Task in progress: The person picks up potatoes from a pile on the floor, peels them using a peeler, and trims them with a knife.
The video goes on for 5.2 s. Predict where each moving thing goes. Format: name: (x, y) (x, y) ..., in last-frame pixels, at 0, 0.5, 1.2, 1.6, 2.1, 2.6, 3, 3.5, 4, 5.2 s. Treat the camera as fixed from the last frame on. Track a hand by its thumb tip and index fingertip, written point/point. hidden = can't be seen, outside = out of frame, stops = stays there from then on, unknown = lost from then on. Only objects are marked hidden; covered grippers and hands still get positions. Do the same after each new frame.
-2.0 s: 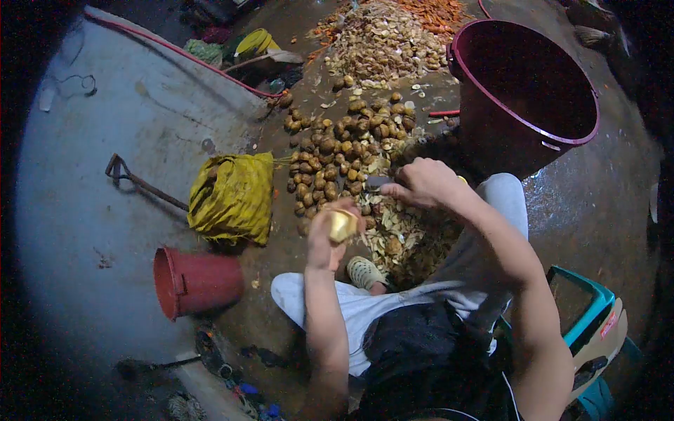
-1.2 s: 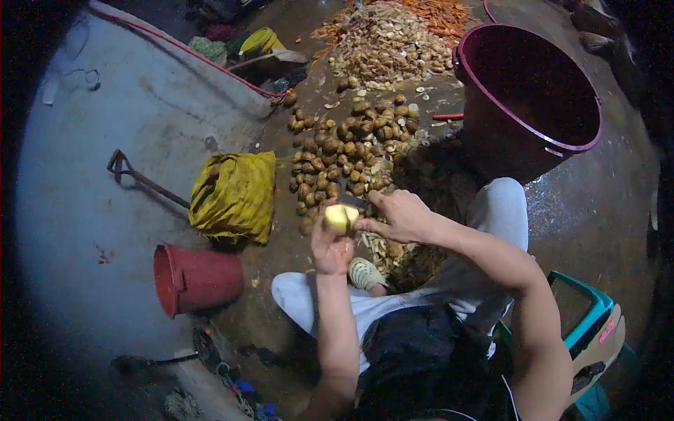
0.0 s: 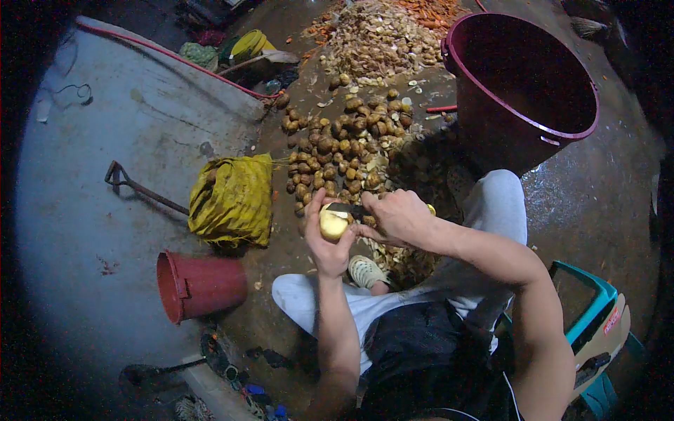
green-handled knife: (356, 209) (355, 209) (356, 209) (357, 208) (355, 212) (356, 215) (355, 215) (354, 216) (355, 215) (370, 209)
left hand: (354, 225)/(325, 192) (353, 223)/(326, 192) (350, 219)/(323, 191) (335, 211)/(328, 192) (323, 211)/(327, 193) (322, 205)/(337, 195) (315, 207)/(336, 193) (317, 207)/(334, 192) (335, 212)/(329, 196) (338, 213)/(333, 203)
right hand: (358, 230)/(378, 204) (358, 229)/(376, 204) (356, 231)/(380, 205) (355, 230)/(381, 206) (359, 223)/(374, 207) (352, 231)/(365, 192) (353, 228)/(367, 189) (353, 227)/(372, 214) (350, 226)/(364, 217) (363, 218)/(398, 206)

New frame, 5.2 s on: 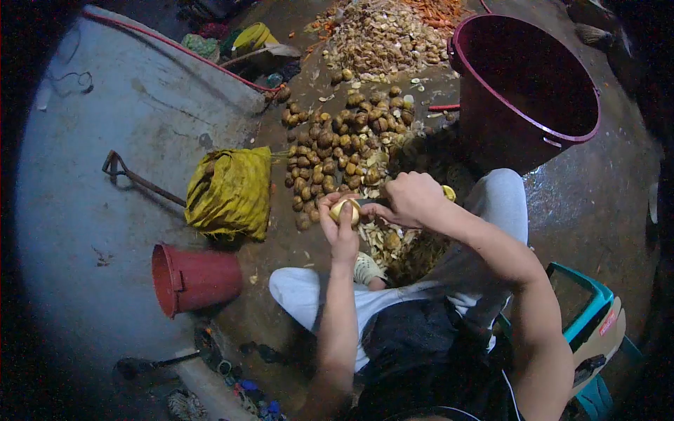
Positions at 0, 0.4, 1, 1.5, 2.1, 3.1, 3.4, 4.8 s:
peeled potato: (344, 213) (334, 216) (334, 222) (334, 223) (335, 218) (344, 225) (349, 224) (349, 225)
green-handled knife: (375, 202) (386, 174) (387, 175) (387, 178) (385, 182) (372, 192) (370, 194) (369, 198)
left hand: (342, 205)/(336, 195) (319, 210)/(324, 197) (326, 223)/(328, 204) (332, 223)/(330, 207) (325, 214)/(332, 200) (337, 221)/(341, 209) stops
right hand: (368, 210)/(402, 199) (379, 186)/(413, 178) (381, 190)/(412, 179) (382, 193)/(410, 182) (380, 196)/(407, 184) (368, 213)/(380, 191) (365, 218)/(374, 192) (365, 222)/(374, 197)

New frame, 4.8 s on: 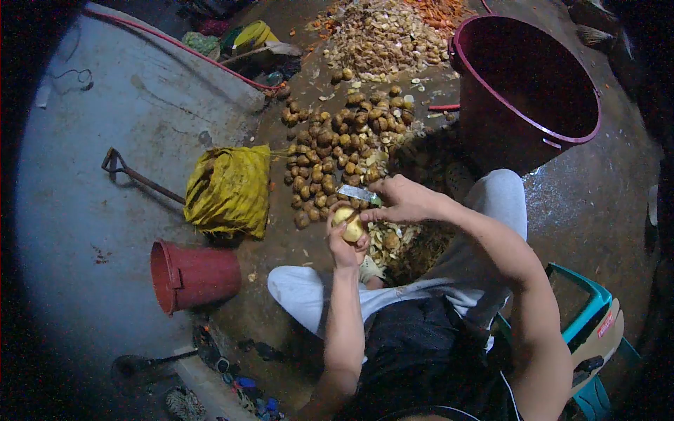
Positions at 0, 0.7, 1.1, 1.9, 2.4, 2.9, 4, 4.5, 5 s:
peeled potato: (349, 224) (352, 218) (353, 218) (353, 211) stops
left hand: (337, 220)/(343, 205) (336, 212)/(349, 201) (333, 211)/(343, 199) (337, 205)/(347, 197) (340, 204)/(351, 197) (339, 204)/(353, 198) (343, 203)/(352, 196) (347, 204)/(356, 198) (340, 200)/(353, 194)
right hand: (364, 221)/(374, 196) (361, 227)/(365, 209) (360, 225)/(367, 212) (362, 212)/(366, 211) (361, 209)/(369, 211) (360, 208)/(359, 206) (361, 210)/(362, 207) (360, 213)/(362, 206) (359, 207)/(363, 205)

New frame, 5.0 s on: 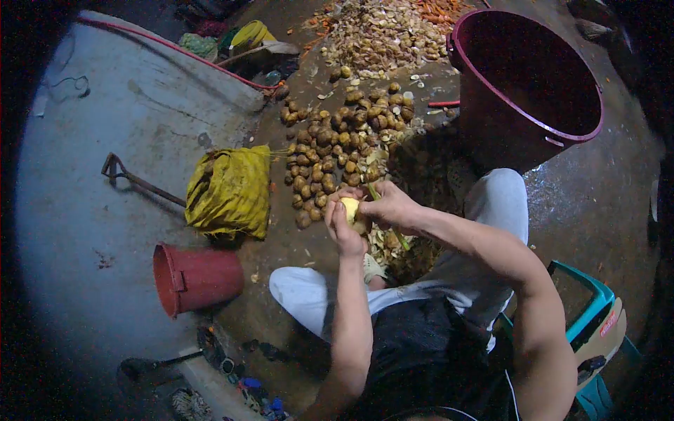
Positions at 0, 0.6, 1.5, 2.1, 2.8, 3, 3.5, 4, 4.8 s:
peeled potato: (353, 214) (360, 214) (356, 227) (359, 235) (349, 220) (345, 215) (330, 217) (327, 221) (335, 223)
green-handled knife: (372, 188) (373, 188) (374, 195) (366, 214) (364, 220) (361, 217) (367, 192) (345, 215) (349, 215)
left hand: (337, 204)/(350, 198) (347, 202)/(355, 195) (338, 203)/(366, 200) (348, 214)/(366, 207) (332, 200)/(357, 196) (324, 201)/(347, 192) (313, 210)/(333, 195) (305, 211)/(328, 197) (349, 233)/(339, 197)
right hand: (357, 210)/(362, 207) (361, 211)/(367, 205) (371, 227)/(360, 197) (377, 231)/(366, 205) (373, 224)/(356, 207) (373, 221)/(359, 204) (383, 208)/(378, 191) (368, 222)/(350, 200) (362, 229)/(363, 215)

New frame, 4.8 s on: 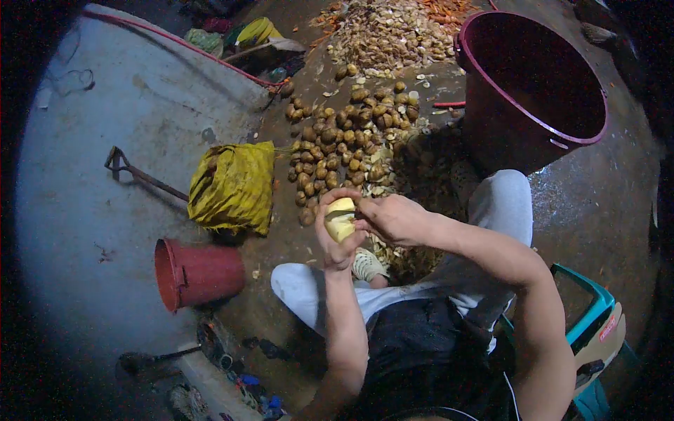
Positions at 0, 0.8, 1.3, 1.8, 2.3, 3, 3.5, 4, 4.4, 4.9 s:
peeled potato: (340, 219) (344, 223) (343, 217) (323, 221) (330, 223) (334, 226) (334, 222) (335, 220) (341, 220) (343, 221)
green-handled knife: (354, 212) (358, 221) (359, 217) (347, 226) (349, 227) (350, 229) (358, 210) (357, 212) (360, 207) (358, 212)
left hand: (355, 229)/(345, 193) (361, 234)/(352, 200) (365, 224)/(349, 193) (347, 233)/(320, 196) (357, 245)/(328, 198) (354, 240)/(335, 201) (348, 236)/(336, 198) (360, 235)/(338, 194) (364, 228)/(346, 193) (369, 225)/(348, 193)
right hand: (367, 226)/(368, 211) (368, 233)/(370, 223) (362, 229)/(369, 219) (368, 232)/(357, 219) (369, 233)/(355, 218) (366, 234)/(364, 223) (372, 227)/(370, 217) (361, 226)/(366, 212) (362, 223)/(364, 205) (373, 229)/(371, 212)

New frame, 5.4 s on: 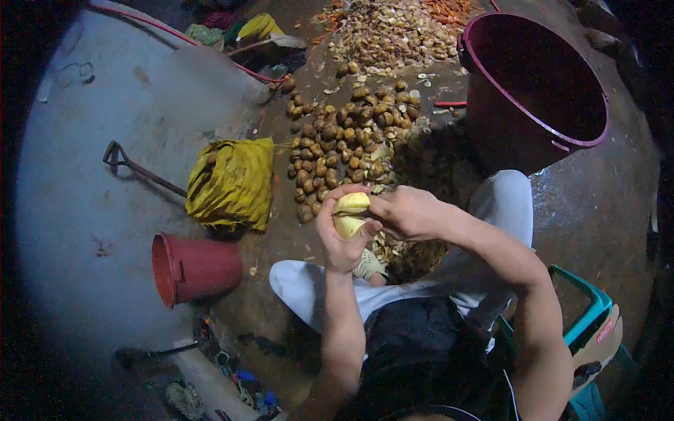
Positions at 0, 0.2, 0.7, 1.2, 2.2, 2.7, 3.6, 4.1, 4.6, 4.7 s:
peeled potato: (351, 214) (340, 214) (332, 216) (319, 219) (341, 215) (346, 219) (349, 213) (348, 210) (364, 211) (362, 210)
green-handled knife: (365, 214) (369, 203) (382, 177) (376, 179) (367, 230) (368, 221) (372, 211) (394, 198) (402, 163) (398, 162)
left hand: (381, 226)/(358, 189) (376, 225)/(349, 189) (366, 237)/(332, 189) (296, 244)/(320, 190) (366, 248)/(321, 196) (378, 259)/(326, 197) (369, 245)/(334, 191) (344, 240)/(337, 188) (320, 203)/(360, 187) (320, 201)/(358, 187)
right hand: (371, 226)/(376, 208) (376, 221)/(382, 207) (381, 182)/(385, 189) (375, 202)/(383, 185) (376, 226)/(370, 219) (375, 221)/(369, 214) (381, 221)/(382, 209) (380, 218)/(378, 196) (395, 176)/(392, 158) (392, 183)/(388, 159)

